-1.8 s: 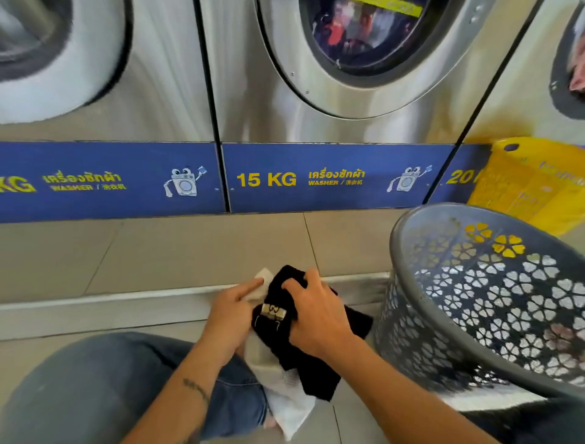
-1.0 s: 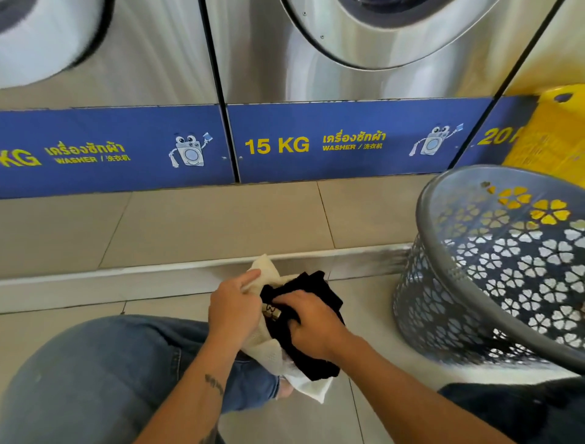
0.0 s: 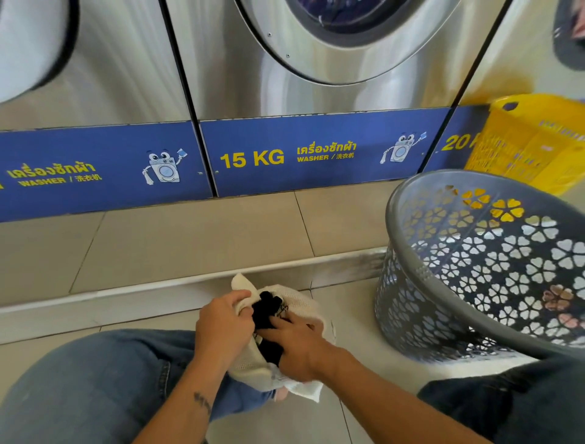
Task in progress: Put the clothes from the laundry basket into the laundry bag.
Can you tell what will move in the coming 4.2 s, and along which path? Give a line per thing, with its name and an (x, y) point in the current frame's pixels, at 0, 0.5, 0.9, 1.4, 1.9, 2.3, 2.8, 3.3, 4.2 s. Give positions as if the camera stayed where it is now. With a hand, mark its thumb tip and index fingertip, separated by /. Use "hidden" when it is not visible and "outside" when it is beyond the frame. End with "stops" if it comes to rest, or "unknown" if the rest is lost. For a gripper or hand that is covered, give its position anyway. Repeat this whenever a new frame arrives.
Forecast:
white mesh laundry bag: (272, 346) (278, 338) (278, 335) (279, 335) (281, 332) (286, 333) (286, 322) (286, 324) (291, 329)
black garment: (271, 325) (286, 331) (295, 329) (291, 326) (289, 314) (297, 322) (286, 325) (302, 328) (301, 323)
left hand: (249, 306)/(254, 290) (239, 289)/(254, 279) (257, 287)/(266, 285) (259, 311)/(277, 293) (251, 303)/(266, 288) (267, 302)/(280, 289) (274, 314)/(279, 287) (291, 313)/(289, 279) (291, 325)/(285, 295)
right hand: (274, 355)/(251, 334) (287, 343)/(272, 329) (329, 330)/(316, 320) (299, 350)/(297, 315) (286, 360)/(276, 333) (321, 343)/(308, 329) (298, 355)/(279, 322) (331, 351)/(327, 334) (337, 341)/(323, 344)

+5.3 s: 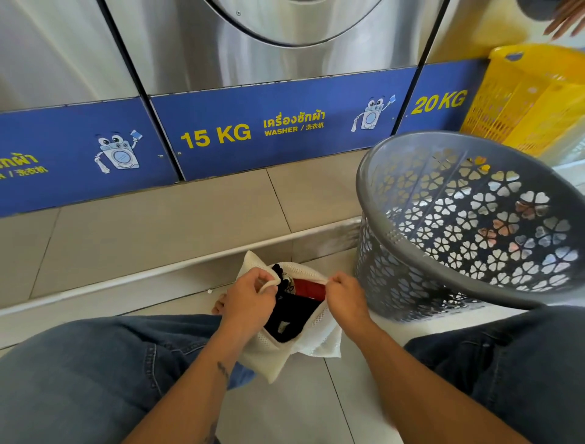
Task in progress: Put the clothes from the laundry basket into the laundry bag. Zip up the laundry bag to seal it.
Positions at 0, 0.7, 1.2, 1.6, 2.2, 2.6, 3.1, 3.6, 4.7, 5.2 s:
black garment: (289, 311) (294, 312) (289, 314) (286, 316) (281, 324) (284, 322) (291, 335) (292, 338) (307, 328) (302, 327)
left hand: (273, 285)/(276, 284) (270, 270)/(276, 280) (268, 271)/(273, 281) (258, 275)/(264, 285) (271, 290)/(276, 293) (271, 282)/(275, 285) (275, 303)/(278, 293) (264, 303)/(275, 291) (234, 279)/(247, 274) (277, 290)/(279, 294)
right hand: (335, 289)/(329, 292) (326, 298)/(315, 286) (328, 285)/(328, 287) (317, 288)/(303, 276) (291, 328)/(290, 310) (296, 318)/(283, 287) (299, 312)/(286, 305) (285, 293)/(273, 291) (310, 310)/(308, 310) (306, 306)/(303, 306)

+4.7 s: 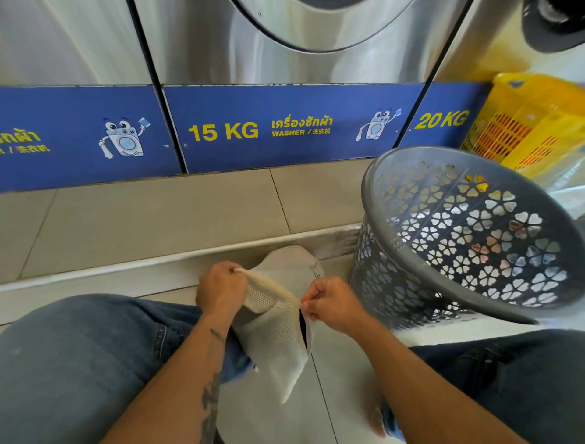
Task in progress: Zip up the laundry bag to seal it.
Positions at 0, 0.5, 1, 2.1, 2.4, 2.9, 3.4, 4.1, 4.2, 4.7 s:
white mesh laundry bag: (279, 316) (283, 321) (278, 299) (282, 300) (283, 299) (281, 297) (281, 296) (281, 294) stops
left hand: (234, 274)/(247, 270) (276, 288)/(276, 292) (261, 284)/(270, 277) (278, 320)/(294, 311) (279, 316)/(290, 304) (285, 308)/(286, 298) (285, 314)/(285, 299) (280, 309)/(276, 290) (278, 309)/(275, 290) (275, 299)/(270, 281)
right hand: (307, 310)/(305, 310) (303, 307)/(300, 305) (303, 318)/(299, 318) (298, 337)/(292, 337) (295, 337)/(290, 334) (288, 335)/(286, 329) (288, 325)/(286, 333) (292, 325)/(280, 320) (291, 328)/(280, 320) (288, 328)/(287, 310)

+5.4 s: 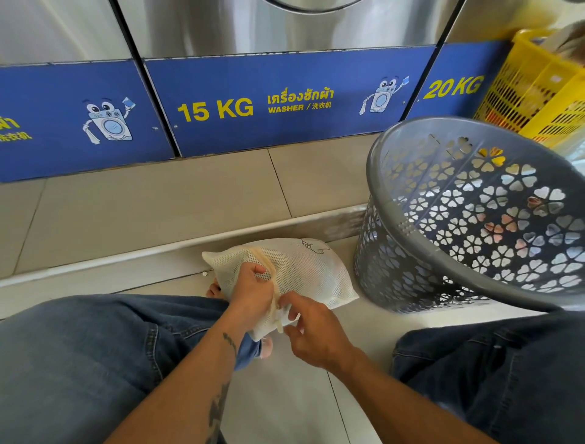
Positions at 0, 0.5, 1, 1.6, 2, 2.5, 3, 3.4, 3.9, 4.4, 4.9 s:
white mesh laundry bag: (283, 279) (283, 278) (281, 281) (282, 279) (280, 279) (282, 280) (283, 286) (273, 319) (262, 306) (246, 303) (213, 185)
left hand: (267, 286)/(266, 271) (267, 286)/(266, 270) (266, 288)/(265, 272) (272, 288)/(270, 271) (270, 281)/(269, 268) (273, 284)/(280, 272) (249, 271)/(258, 261) (248, 264)/(245, 271) (244, 295)/(199, 282) (209, 295)/(199, 282) (158, 166)/(149, 138)
right hand: (281, 329)/(276, 306) (279, 327)/(276, 305) (279, 330)/(272, 308) (279, 323)/(277, 325) (279, 324)/(285, 332) (298, 324)/(307, 329) (340, 324)/(333, 310) (298, 280)/(303, 250) (274, 264)/(300, 245) (259, 272)/(276, 248) (248, 167)/(275, 137)

